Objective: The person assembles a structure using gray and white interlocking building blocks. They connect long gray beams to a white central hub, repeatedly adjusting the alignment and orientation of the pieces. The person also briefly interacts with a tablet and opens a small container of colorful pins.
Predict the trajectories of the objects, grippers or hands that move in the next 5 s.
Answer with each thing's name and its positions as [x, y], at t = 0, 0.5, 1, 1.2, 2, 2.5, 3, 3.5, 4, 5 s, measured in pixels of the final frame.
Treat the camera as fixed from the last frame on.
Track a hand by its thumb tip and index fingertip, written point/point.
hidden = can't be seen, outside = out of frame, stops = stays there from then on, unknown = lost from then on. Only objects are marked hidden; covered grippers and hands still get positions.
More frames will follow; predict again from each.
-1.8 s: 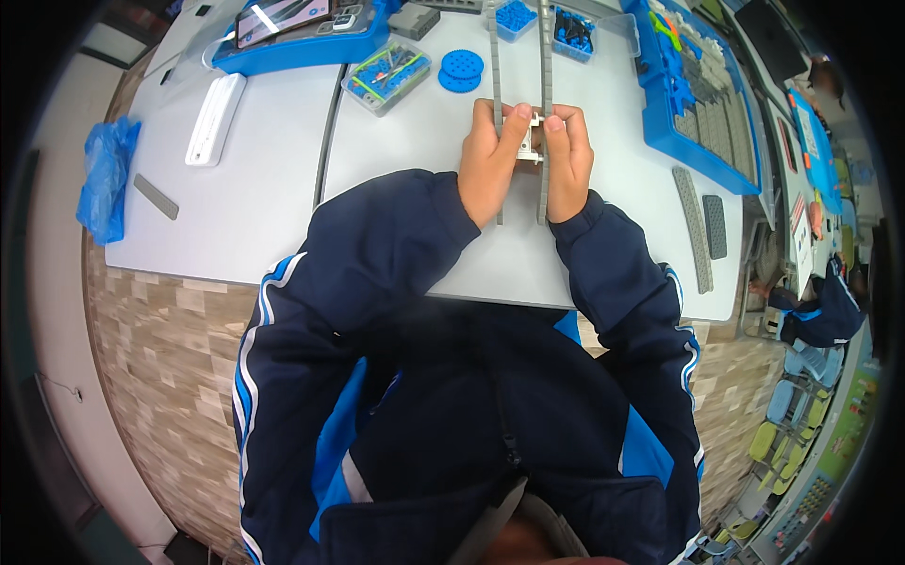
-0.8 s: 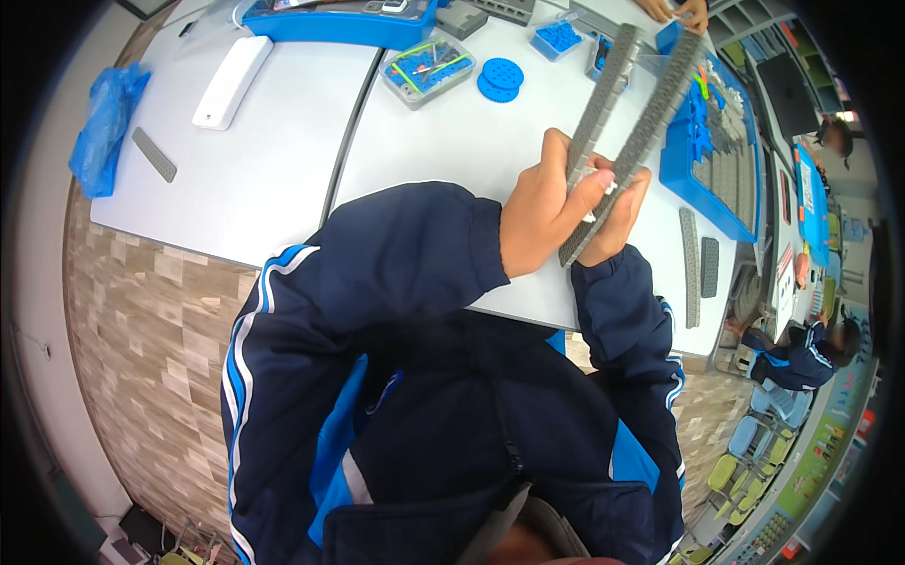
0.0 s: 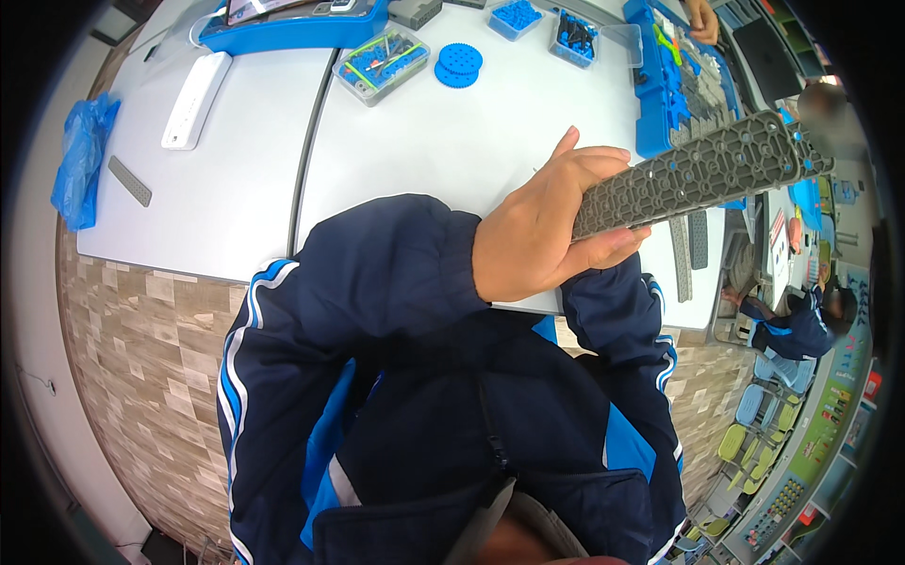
long gray perforated beam: [672, 181] [648, 167] [565, 131] [547, 129] [533, 123] [617, 151] [617, 160] [589, 165] [501, 114] [552, 116]
long gray perforated beam: [707, 195] [692, 187] [624, 141] [607, 139] [606, 139] [665, 176] [661, 183] [640, 184] [552, 122] [602, 131]
white hub block: hidden hidden [568, 189] [556, 191] [557, 192] [617, 216] [618, 223] [599, 223] [525, 128] [586, 116]
left hand: [629, 250]/[618, 171] [609, 235]/[588, 166] [568, 183]/[542, 155] [562, 189]/[532, 159] [574, 146]/[550, 133] [638, 189]/[602, 169] [631, 204]/[591, 184] [615, 206]/[565, 185] [515, 72]/[564, 116] [594, 148]/[575, 87]
right hand: [641, 235]/[595, 151] [615, 253]/[589, 151] [538, 208]/[567, 162] [494, 240]/[556, 159] [641, 195]/[576, 146] [650, 180]/[596, 181] [643, 179]/[598, 192] [611, 178]/[567, 195] [590, 116]/[547, 116] [614, 118]/[580, 85]

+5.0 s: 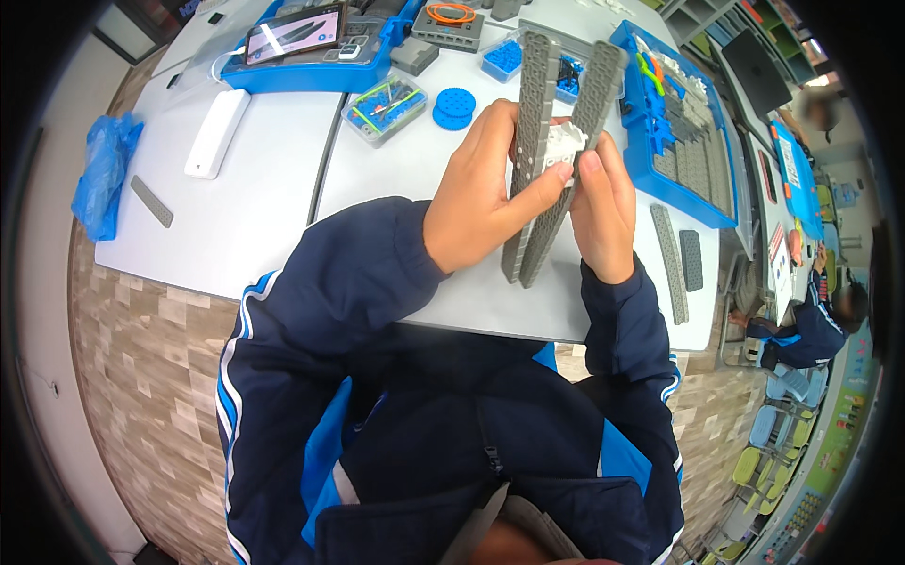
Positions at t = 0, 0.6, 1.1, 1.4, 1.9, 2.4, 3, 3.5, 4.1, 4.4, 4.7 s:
long gray perforated beam: [529, 153] [568, 171] [519, 200] [530, 233] [514, 204] [482, 175] [495, 201] [498, 202] [472, 194] [478, 196] [461, 189]
long gray perforated beam: [577, 162] [626, 173] [588, 207] [591, 232] [571, 213] [554, 190] [543, 208] [543, 212] [523, 195] [528, 197] [536, 194]
white hub block: [560, 150] [600, 189] [555, 209] [561, 240] [548, 241] [521, 194] [522, 210] [524, 209] [499, 183] [504, 186] [486, 177]
left hand: [567, 178]/[549, 124] [594, 218]/[578, 153] [573, 218]/[564, 167] [573, 251]/[573, 210] [547, 206]/[547, 195] [501, 139]/[516, 165] [532, 171]/[522, 185] [533, 168]/[525, 184] [495, 140]/[492, 168] [499, 142]/[498, 172] [479, 131]/[496, 165]
right hand: [585, 149]/[556, 122] [613, 199]/[600, 135] [606, 197]/[579, 135] [620, 178]/[573, 165] [598, 214]/[570, 143] [525, 203]/[541, 152] [542, 159]/[546, 165] [551, 153]/[554, 168] [517, 231]/[522, 172] [527, 232]/[523, 177] [542, 222]/[529, 178]

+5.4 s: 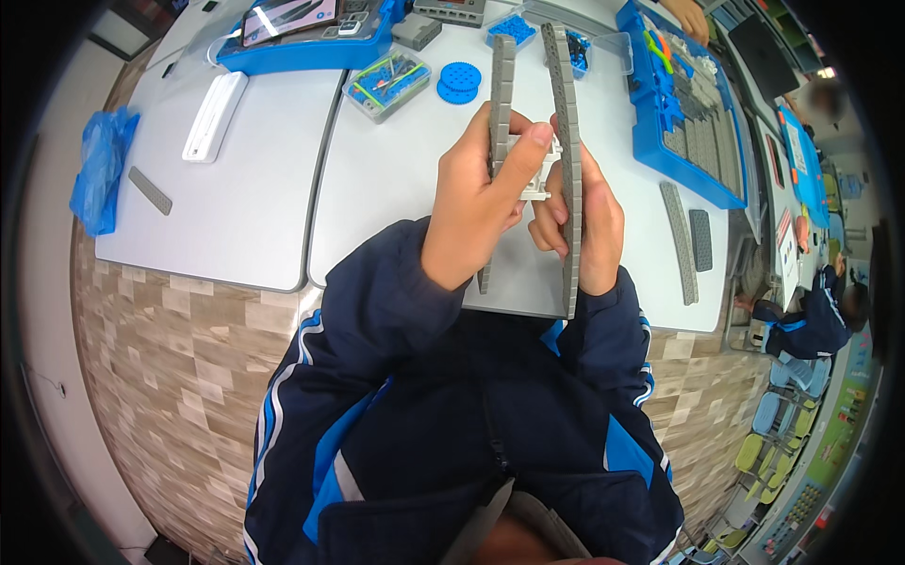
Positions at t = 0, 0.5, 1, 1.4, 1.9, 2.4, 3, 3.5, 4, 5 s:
long gray perforated beam: [498, 155] [511, 165] [512, 163] [504, 169] [502, 168] [480, 162] [514, 172] [520, 179] [520, 181] [474, 204]
long gray perforated beam: [571, 162] [576, 169] [575, 172] [563, 171] [566, 170] [543, 171] [573, 182] [586, 185] [586, 189] [538, 202]
white hub block: [537, 172] [547, 182] [551, 183] [537, 184] [538, 181] [518, 167] [551, 190] [561, 200] [561, 200] [505, 208]
left hand: [544, 125]/[534, 144] [554, 124]/[540, 153] [556, 130]/[543, 155] [540, 135]/[533, 156] [535, 127]/[529, 155] [512, 111]/[510, 145] [562, 148]/[530, 155] [573, 169]/[537, 157] [564, 164]/[545, 172] [540, 164]/[543, 125]
right hand: [609, 181]/[547, 126] [604, 178]/[536, 141] [593, 187]/[543, 139] [552, 196]/[561, 132] [549, 198]/[569, 135] [531, 198]/[552, 133] [565, 214]/[555, 151] [574, 224]/[563, 155] [569, 226]/[568, 159] [521, 236]/[533, 169]

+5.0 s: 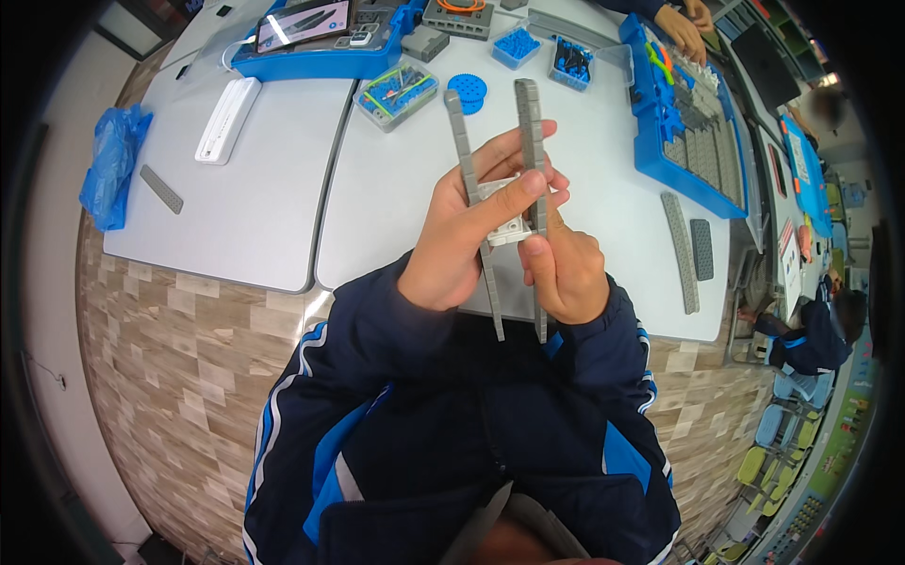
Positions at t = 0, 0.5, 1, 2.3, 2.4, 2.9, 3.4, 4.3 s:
long gray perforated beam: [477, 209] [472, 218] [496, 218] [491, 214] [494, 216] [496, 215] [501, 216] [489, 224]
long gray perforated beam: [539, 209] [533, 213] [556, 214] [546, 219] [550, 220] [556, 218] [559, 217] [545, 223]
white hub block: [506, 213] [504, 220] [527, 229] [516, 216] [520, 217] [523, 224] [528, 231] [520, 240]
left hand: [539, 170]/[544, 135] [527, 166]/[543, 168] [560, 185]/[571, 160] [541, 154]/[565, 168] [544, 154]/[568, 169] [551, 160]/[574, 170] [553, 160]/[580, 164] [543, 166]/[562, 188]
right hand: [522, 242]/[534, 177] [526, 245]/[526, 187] [562, 215]/[536, 175] [552, 208]/[527, 181] [559, 208]/[528, 185] [571, 211]/[527, 211] [572, 219]/[530, 210] [554, 232]/[544, 196]

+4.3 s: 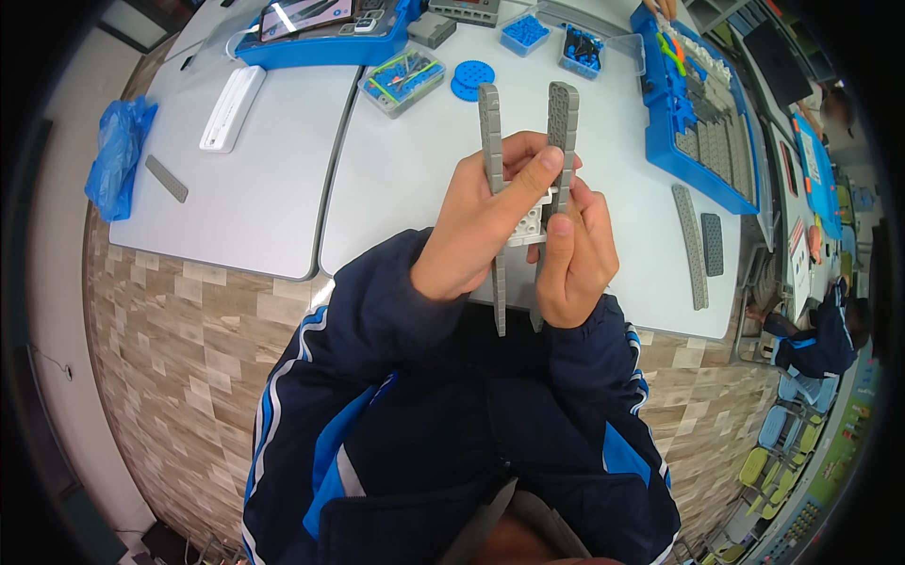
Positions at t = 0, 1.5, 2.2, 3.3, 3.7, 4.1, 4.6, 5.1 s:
long gray perforated beam: [498, 203] [498, 192] [501, 189] [480, 197] [501, 208] [506, 202] [526, 172] [531, 192]
long gray perforated beam: [554, 203] [548, 188] [552, 185] [536, 184] [556, 195] [557, 193] [581, 198] [592, 214]
white hub block: [529, 220] [527, 202] [530, 202] [512, 198] [533, 224] [540, 219] [557, 181] [564, 203]
left hand: [553, 144]/[572, 168] [558, 140]/[555, 152] [558, 135]/[559, 155] [460, 114]/[544, 139] [548, 147]/[553, 165] [556, 140]/[552, 160] [546, 131]/[562, 94] [540, 137]/[559, 127]
right hand: [563, 213]/[554, 176] [494, 250]/[536, 174] [490, 250]/[552, 165] [494, 237]/[531, 174] [490, 235]/[553, 170] [498, 228]/[557, 161] [603, 188]/[557, 139] [530, 208]/[557, 164]

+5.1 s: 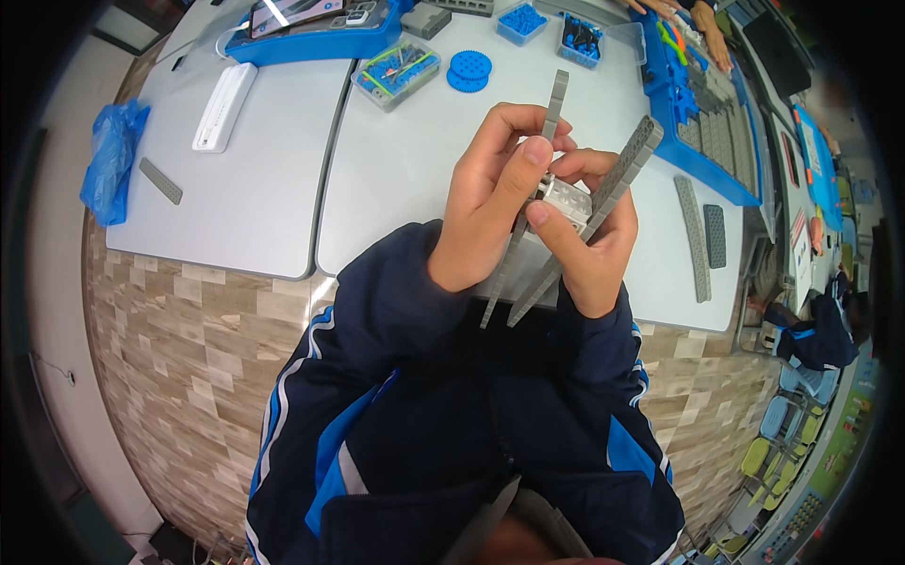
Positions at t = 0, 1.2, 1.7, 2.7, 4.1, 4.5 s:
long gray perforated beam: [529, 195] [462, 245] [467, 272] [528, 186] [528, 188] [524, 179]
long gray perforated beam: [594, 218] [531, 246] [531, 260] [577, 192] [571, 191] [571, 184]
white hub block: [564, 206] [497, 256] [501, 268] [558, 177] [554, 173] [552, 167]
left hand: [538, 138]/[558, 125] [451, 62]/[450, 163] [500, 97]/[472, 178] [521, 108]/[529, 105] [535, 200]/[542, 181] [527, 197]/[535, 178]
right hand: [528, 212]/[557, 164] [461, 263]/[489, 236] [466, 266]/[469, 215] [537, 159]/[540, 163] [544, 155]/[555, 165] [544, 151]/[558, 157]

